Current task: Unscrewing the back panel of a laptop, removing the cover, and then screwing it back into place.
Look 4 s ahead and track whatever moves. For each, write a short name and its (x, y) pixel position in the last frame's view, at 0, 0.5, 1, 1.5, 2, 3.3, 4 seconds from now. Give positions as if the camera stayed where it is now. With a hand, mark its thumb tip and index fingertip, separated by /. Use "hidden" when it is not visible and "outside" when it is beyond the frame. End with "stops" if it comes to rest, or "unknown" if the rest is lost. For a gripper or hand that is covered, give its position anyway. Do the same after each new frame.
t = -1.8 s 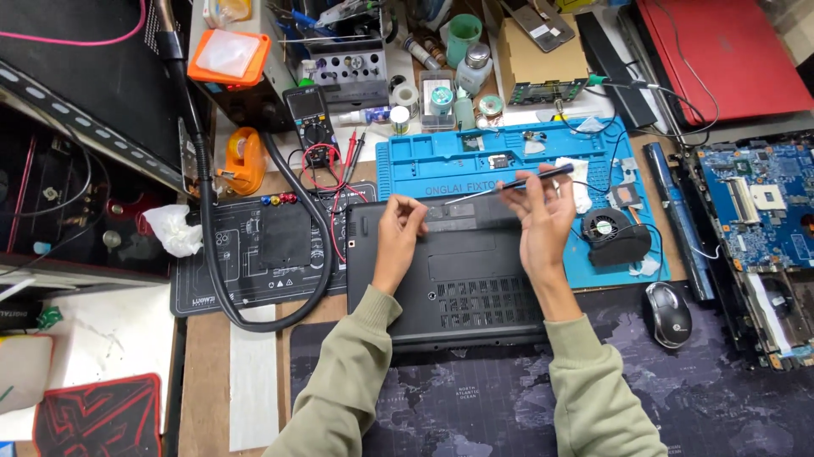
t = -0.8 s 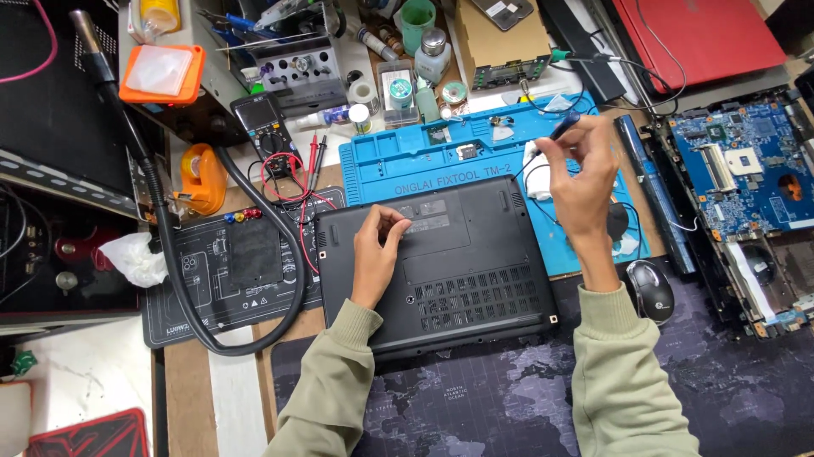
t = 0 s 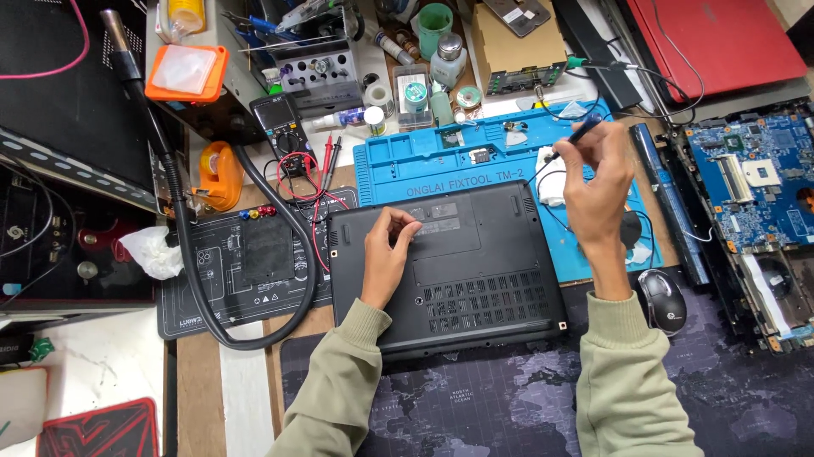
dark blue precision screwdriver: (561, 149) (559, 152) (467, 186) (316, 191) (305, 194) (336, 179) (335, 183)
left hand: (418, 221)/(412, 224) (418, 220)/(412, 224) (353, 226)/(349, 228) (300, 226)/(298, 232) (304, 226)/(301, 231) (323, 228)/(323, 234) (332, 232)/(328, 237)
right hand: (564, 136)/(576, 131) (560, 141)/(576, 137) (483, 176)/(489, 164) (316, 195)/(307, 183) (301, 195)/(304, 180) (334, 165)/(337, 150) (334, 167)/(331, 153)

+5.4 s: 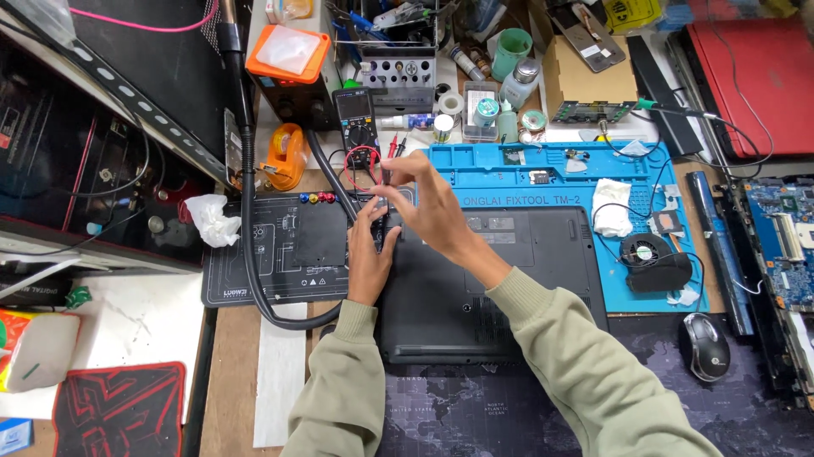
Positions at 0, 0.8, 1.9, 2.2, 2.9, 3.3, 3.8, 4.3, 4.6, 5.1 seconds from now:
dark blue precision screwdriver: (380, 198) (382, 186) (387, 188) (385, 189) (383, 191) (392, 214) (525, 232) (544, 230) stops
left hand: (398, 227)/(377, 198) (394, 229)/(380, 201) (391, 228)/(380, 200) (390, 229)/(380, 200) (392, 230)/(381, 199) (391, 231)/(381, 202) (397, 231)/(400, 218) (430, 213)/(429, 204) (452, 192)/(450, 186) (450, 195)/(450, 187)
right hand: (382, 189)/(386, 164) (375, 172)/(369, 158) (380, 175)/(384, 160) (378, 178)/(377, 163) (375, 179)/(376, 163) (398, 221)/(392, 209) (500, 234)/(484, 224) (518, 230)/(519, 215) stops

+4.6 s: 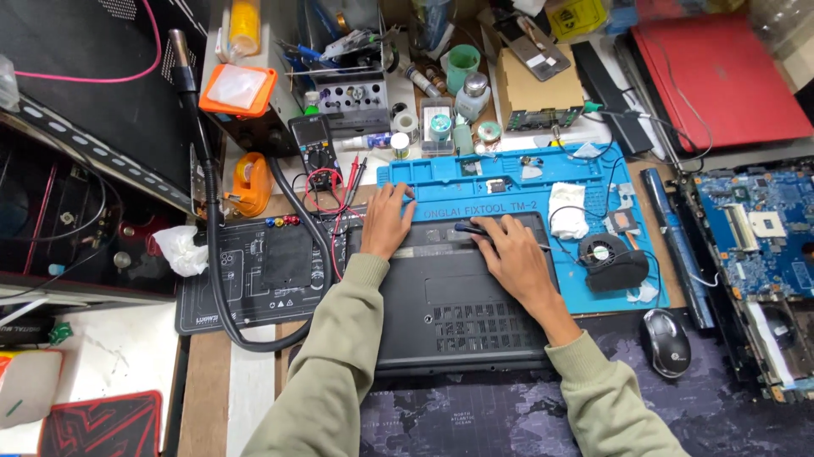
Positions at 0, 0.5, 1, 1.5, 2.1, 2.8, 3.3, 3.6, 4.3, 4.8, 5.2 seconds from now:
dark blue precision screwdriver: (501, 236) (502, 234) (502, 235) (502, 234) (517, 228) (483, 218) (485, 218) stops
left hand: (413, 205)/(410, 198) (412, 207)/(411, 200) (413, 202)/(411, 198) (410, 199)/(406, 198) (407, 237)/(404, 232) (414, 239)/(414, 235) (417, 241)/(419, 238) (416, 241)/(420, 239) (418, 242)/(423, 241) (420, 243)/(425, 240) (425, 243)/(420, 227)
right hand: (476, 239)/(474, 224) (477, 237)/(474, 222) (478, 237)/(476, 223) (477, 236)/(476, 222) (506, 227)/(497, 223) (505, 212)/(511, 201) (507, 212)/(513, 202) (507, 212)/(512, 202) (507, 210)/(510, 201) (507, 210)/(510, 203) (515, 207)/(520, 195)

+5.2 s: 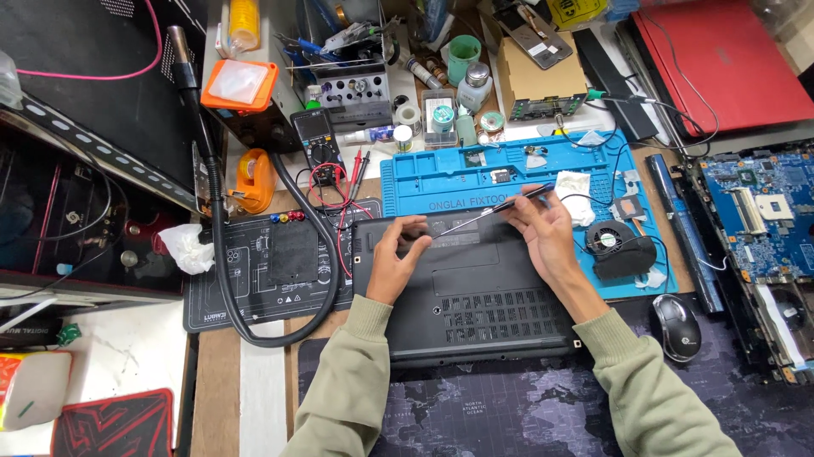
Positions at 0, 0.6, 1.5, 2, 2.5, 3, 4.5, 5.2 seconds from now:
dark blue precision screwdriver: (495, 211) (524, 153) (458, 173) (473, 179) (475, 180) (473, 176) (588, 198) (590, 215)
right hand: (520, 199)/(525, 187) (543, 133)/(597, 103) (460, 167)/(469, 135) (475, 171)/(487, 144) (473, 166)/(493, 144) (474, 169)/(484, 139) (600, 189)/(632, 170) (593, 205)/(633, 187)

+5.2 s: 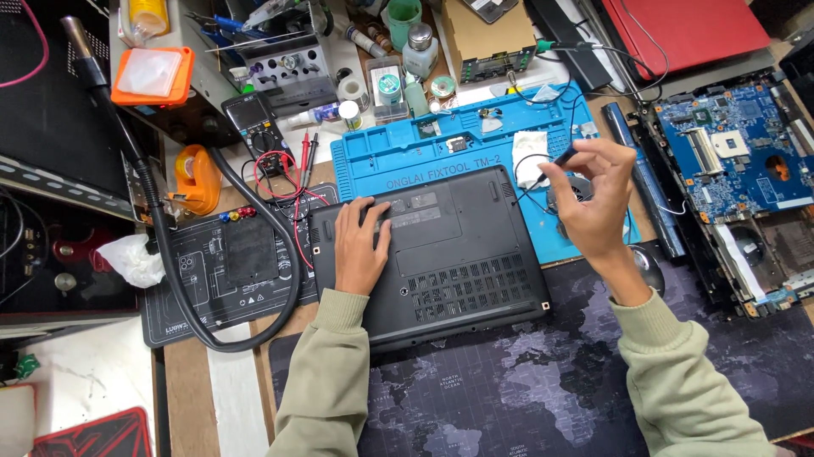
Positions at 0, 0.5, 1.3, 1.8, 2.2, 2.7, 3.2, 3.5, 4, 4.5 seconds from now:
dark blue precision screwdriver: (546, 174) (543, 168) (545, 173) (542, 169) (540, 168) (539, 170) (541, 172) (528, 175) (512, 184) (478, 193)
left hand: (387, 221)/(387, 206) (395, 224)/(387, 205) (391, 218)/(388, 207) (365, 172)/(363, 170) (365, 170)/(363, 170) (362, 171)/(361, 171) (395, 227)/(393, 220) (406, 233)/(411, 230) (401, 229)/(412, 229) (407, 224)/(411, 221)
right hand: (548, 163)/(584, 140) (553, 156)/(568, 140) (551, 156)/(576, 143) (551, 154)/(564, 141) (549, 154)/(559, 142) (545, 158)/(560, 145) (549, 155)/(565, 141) (530, 164)/(550, 139) (537, 170)/(569, 155) (512, 177)/(547, 162)

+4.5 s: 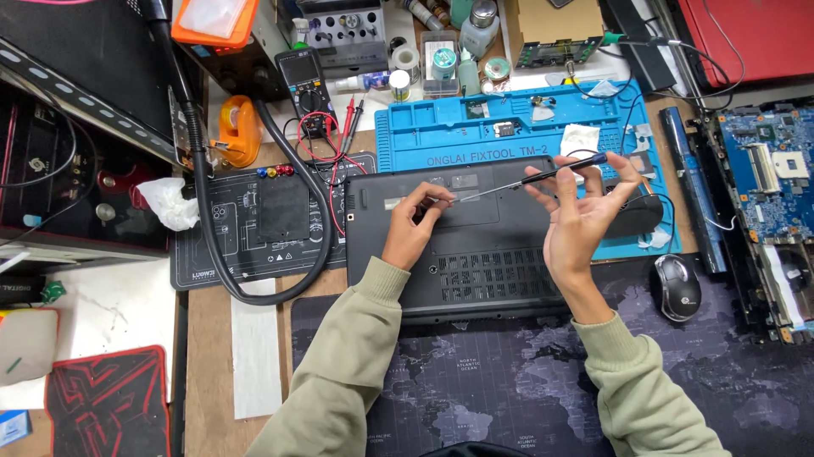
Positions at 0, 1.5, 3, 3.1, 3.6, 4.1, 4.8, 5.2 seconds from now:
dark blue precision screwdriver: (530, 179) (531, 169) (389, 141) (385, 138) stops
left hand: (447, 203)/(453, 201) (414, 191)/(417, 181) (357, 190)/(366, 179) stops
right hand: (570, 167)/(610, 156) (566, 158)/(611, 148) (387, 133)/(403, 100) (380, 134)/(395, 102) (382, 122)/(381, 100) (380, 124)/(378, 106) (382, 122)/(379, 102) (383, 121)/(386, 101)

